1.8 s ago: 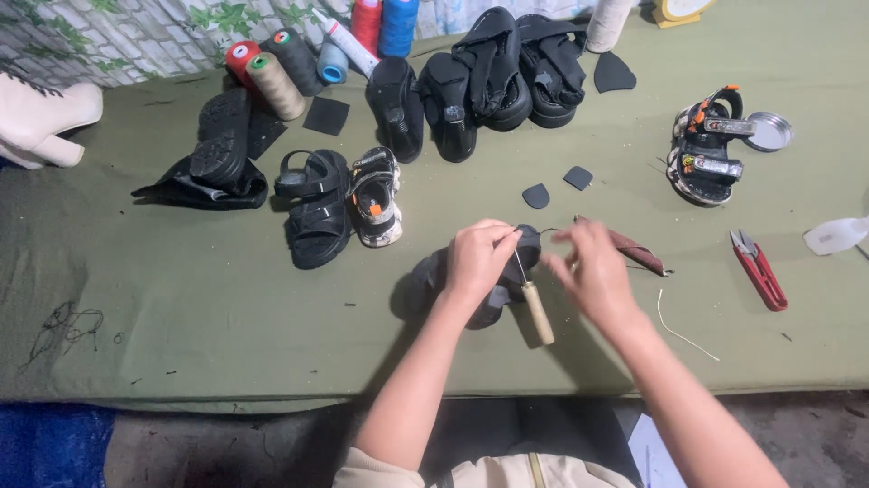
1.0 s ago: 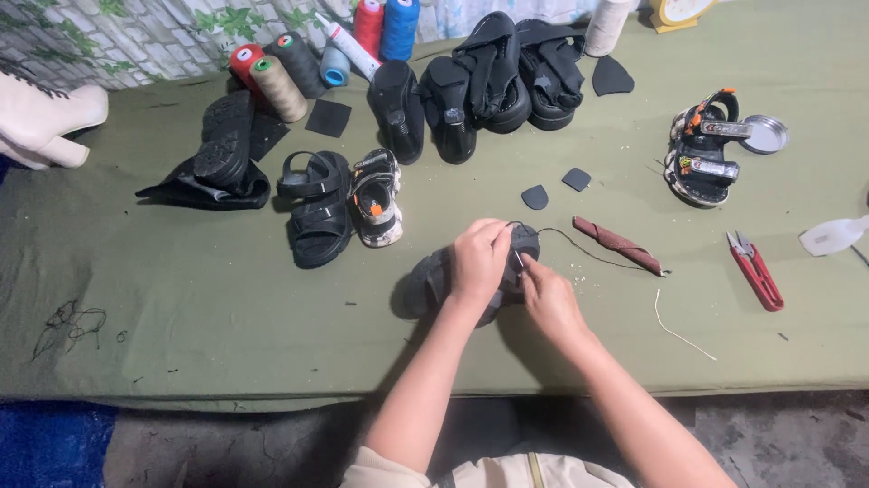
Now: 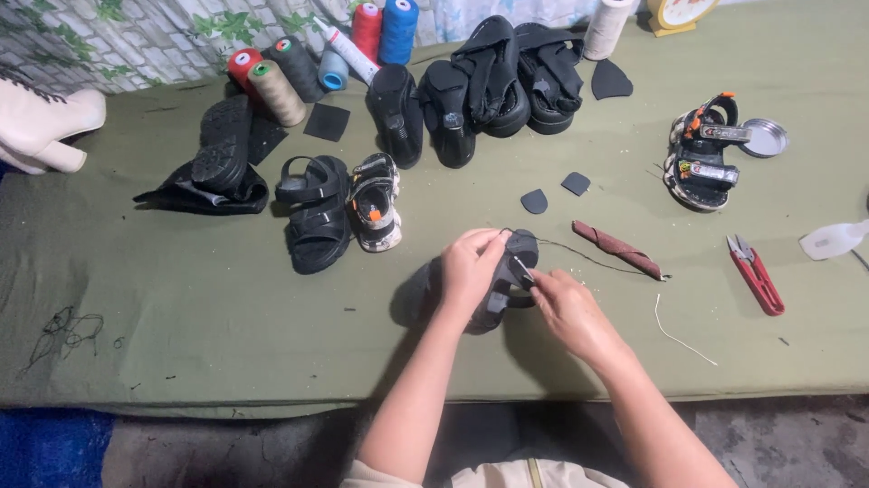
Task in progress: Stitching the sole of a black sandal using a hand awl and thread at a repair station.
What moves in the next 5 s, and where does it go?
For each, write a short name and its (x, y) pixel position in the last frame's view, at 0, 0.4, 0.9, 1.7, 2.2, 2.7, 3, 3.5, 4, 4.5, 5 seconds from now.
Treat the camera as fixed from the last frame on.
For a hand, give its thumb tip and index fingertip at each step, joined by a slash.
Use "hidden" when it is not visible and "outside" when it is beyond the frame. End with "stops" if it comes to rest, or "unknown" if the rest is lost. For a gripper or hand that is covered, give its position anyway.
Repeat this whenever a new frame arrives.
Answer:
black sandal: (481, 282) (485, 285) (486, 287) (489, 289) (491, 297) (495, 308) (496, 306) (487, 290) (496, 287) stops
wooden-handled awl: (535, 282) (533, 284) (544, 305) (527, 291) (536, 296) (559, 309) (566, 307) (550, 306) (548, 309) (554, 301) (548, 298)
black stitching thread: (559, 245) (565, 253) (567, 262) (560, 263) (549, 255) (560, 256) (565, 258) (571, 271) (512, 255) (506, 254) (411, 246)
left hand: (503, 237)/(508, 233) (507, 244)/(512, 240) (509, 247)/(521, 251) (506, 229)/(513, 232) (542, 231)/(545, 237) (529, 234)/(537, 232) (534, 237)/(541, 234) (518, 262)/(526, 258) (496, 232)/(504, 229) (501, 253)/(499, 253) (350, 199)/(343, 187)
right hand: (531, 292)/(525, 280) (526, 283)/(527, 284) (530, 278)/(520, 267) (521, 300)/(522, 281) (546, 317)/(535, 298) (572, 331)/(555, 312) (583, 330)/(565, 310) (547, 321)/(546, 305) (546, 316)/(541, 301) (550, 313)/(551, 294) (551, 314)/(550, 296)

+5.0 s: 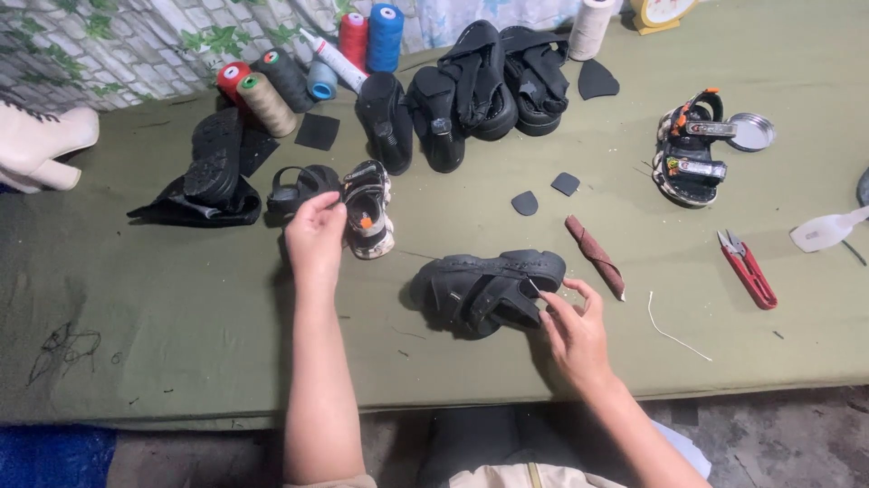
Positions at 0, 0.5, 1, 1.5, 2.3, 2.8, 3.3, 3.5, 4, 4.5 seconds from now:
black stitching thread: (405, 252) (385, 276) stops
left hand: (341, 208)/(334, 197) (665, 481)/(713, 484) (530, 388)/(552, 375) (516, 288)/(514, 269) (521, 280)/(519, 276) (521, 279)/(519, 278) (519, 279)/(518, 276) (520, 279)/(520, 275) (518, 278)/(517, 274) (517, 274)/(514, 272)
right hand: (547, 316)/(544, 297) (545, 315)/(544, 296) (543, 315)/(540, 296) (542, 311)/(543, 291) (544, 317)/(543, 298) (543, 313)/(544, 296) (554, 307)/(546, 285) (558, 302)/(551, 284) (545, 300)/(545, 284) (545, 295)/(539, 284)

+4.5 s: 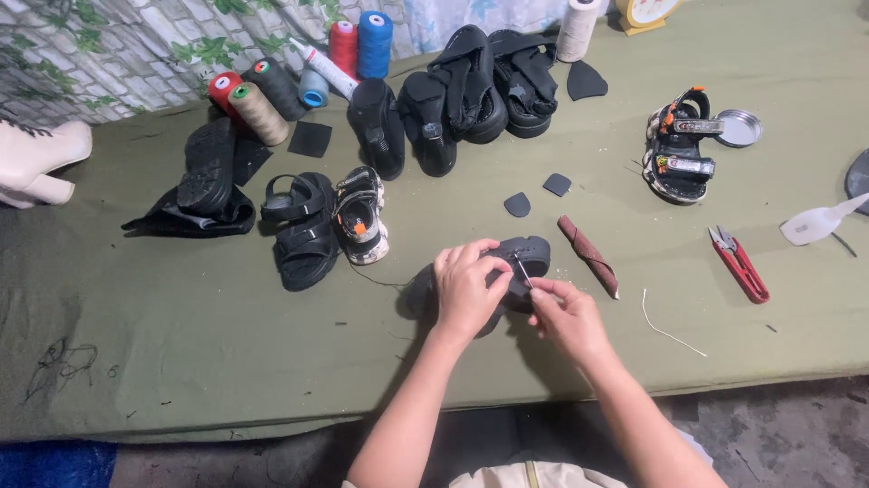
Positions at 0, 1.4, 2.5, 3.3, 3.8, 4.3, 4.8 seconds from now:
wooden-handled awl: (532, 290) (533, 296) (534, 283) (526, 267) (520, 259) (517, 253) (515, 249)
left hand: (509, 275)/(506, 272) (513, 274)/(509, 269) (510, 262)/(501, 236) (504, 254)/(498, 230) (501, 249)/(493, 227) stops
right hand: (537, 294)/(532, 283) (542, 300)/(535, 287) (534, 289)/(529, 274) (524, 274)/(520, 262) (520, 266)/(520, 253) (517, 257)/(515, 251) (514, 256)/(514, 245)

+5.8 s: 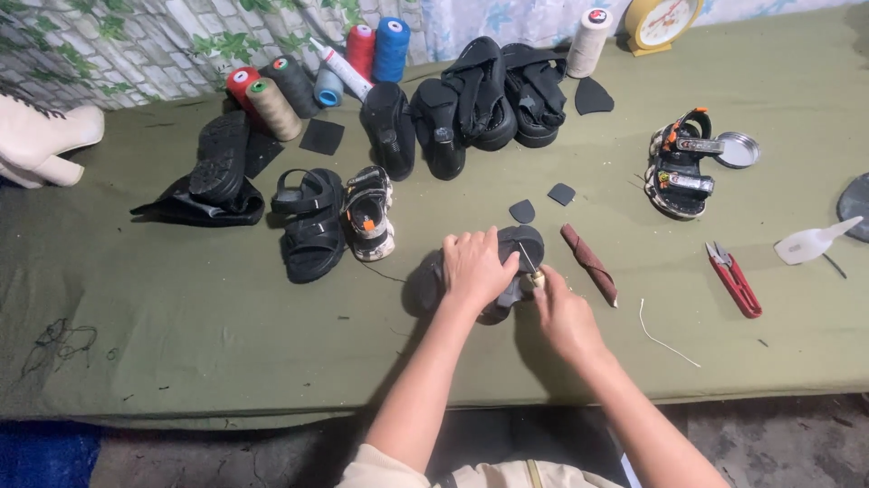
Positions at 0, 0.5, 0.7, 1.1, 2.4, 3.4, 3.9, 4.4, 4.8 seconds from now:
wooden-handled awl: (536, 277) (527, 266) (527, 261) (522, 255) (512, 249) (524, 259) (533, 281) (535, 295) (531, 300)
left hand: (514, 254)/(492, 234) (510, 252)/(490, 245) (508, 249)/(489, 244) (506, 247)/(487, 243) (500, 243)/(480, 244) (513, 254)/(490, 247) (516, 267)/(500, 236) (520, 279)/(510, 247) (513, 281)/(511, 278)
right hand: (537, 292)/(543, 270) (527, 275)/(523, 257) (531, 269)/(524, 255) (524, 272)/(523, 254) (518, 248)/(512, 241) (527, 263)/(521, 250) (533, 293)/(530, 267) (535, 304)/(532, 282) (529, 315)/(532, 292)

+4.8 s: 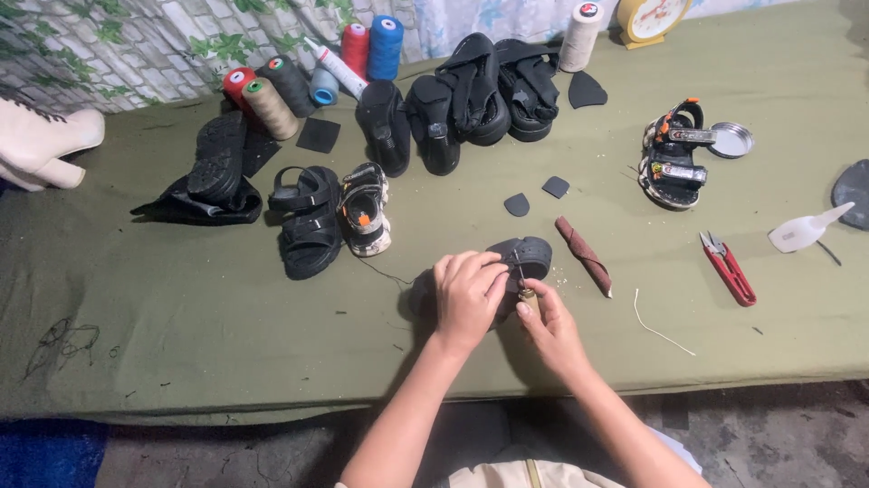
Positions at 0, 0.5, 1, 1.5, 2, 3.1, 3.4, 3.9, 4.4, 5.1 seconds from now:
wooden-handled awl: (525, 291) (532, 295) (543, 289) (522, 267) (532, 270) (531, 267) (530, 266) (527, 274) (549, 283) (532, 272)
left hand: (506, 272)/(505, 269) (519, 287)/(507, 248) (528, 271)/(519, 248) (506, 251)/(493, 231) (517, 253)/(504, 234) (504, 261)/(502, 232) (503, 257)/(503, 231) (492, 258)/(493, 229) (500, 264)/(506, 239) (480, 275)/(486, 242)
right hand: (524, 307)/(526, 284) (529, 304)/(529, 279) (546, 290)/(536, 270) (522, 266)/(522, 242) (534, 269)/(526, 250) (528, 269)/(525, 249) (529, 267)/(525, 246) (528, 274)/(529, 245) (543, 295)/(547, 276) (531, 281)/(531, 267)

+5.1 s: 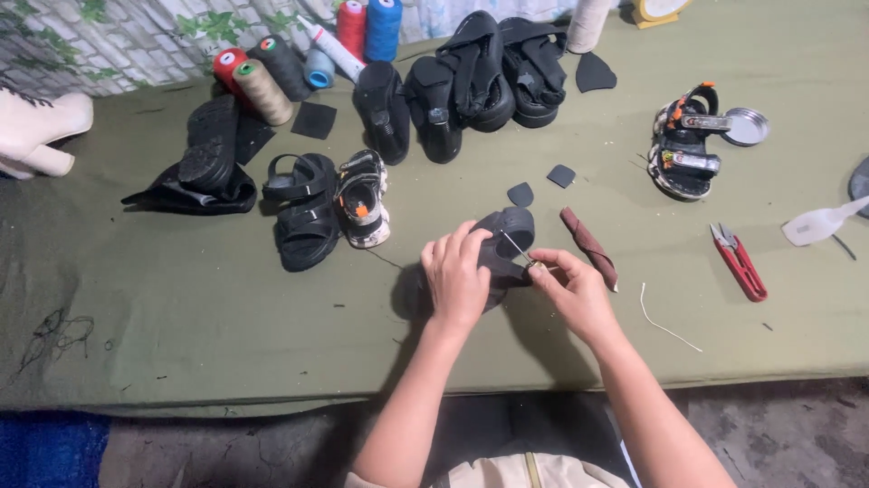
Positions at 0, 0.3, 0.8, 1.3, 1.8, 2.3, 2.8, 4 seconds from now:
black sandal: (478, 260) (462, 247) stops
left hand: (480, 268)/(486, 235) (473, 233)/(487, 222) (481, 261)/(493, 231) (496, 256)/(494, 236) stops
right hand: (532, 275)/(532, 260) (529, 270)/(527, 257) (536, 269)/(527, 262) (534, 291)/(536, 273) (536, 279)/(534, 266) (536, 295)/(545, 269) (534, 280)/(538, 266) (552, 262)/(539, 256)

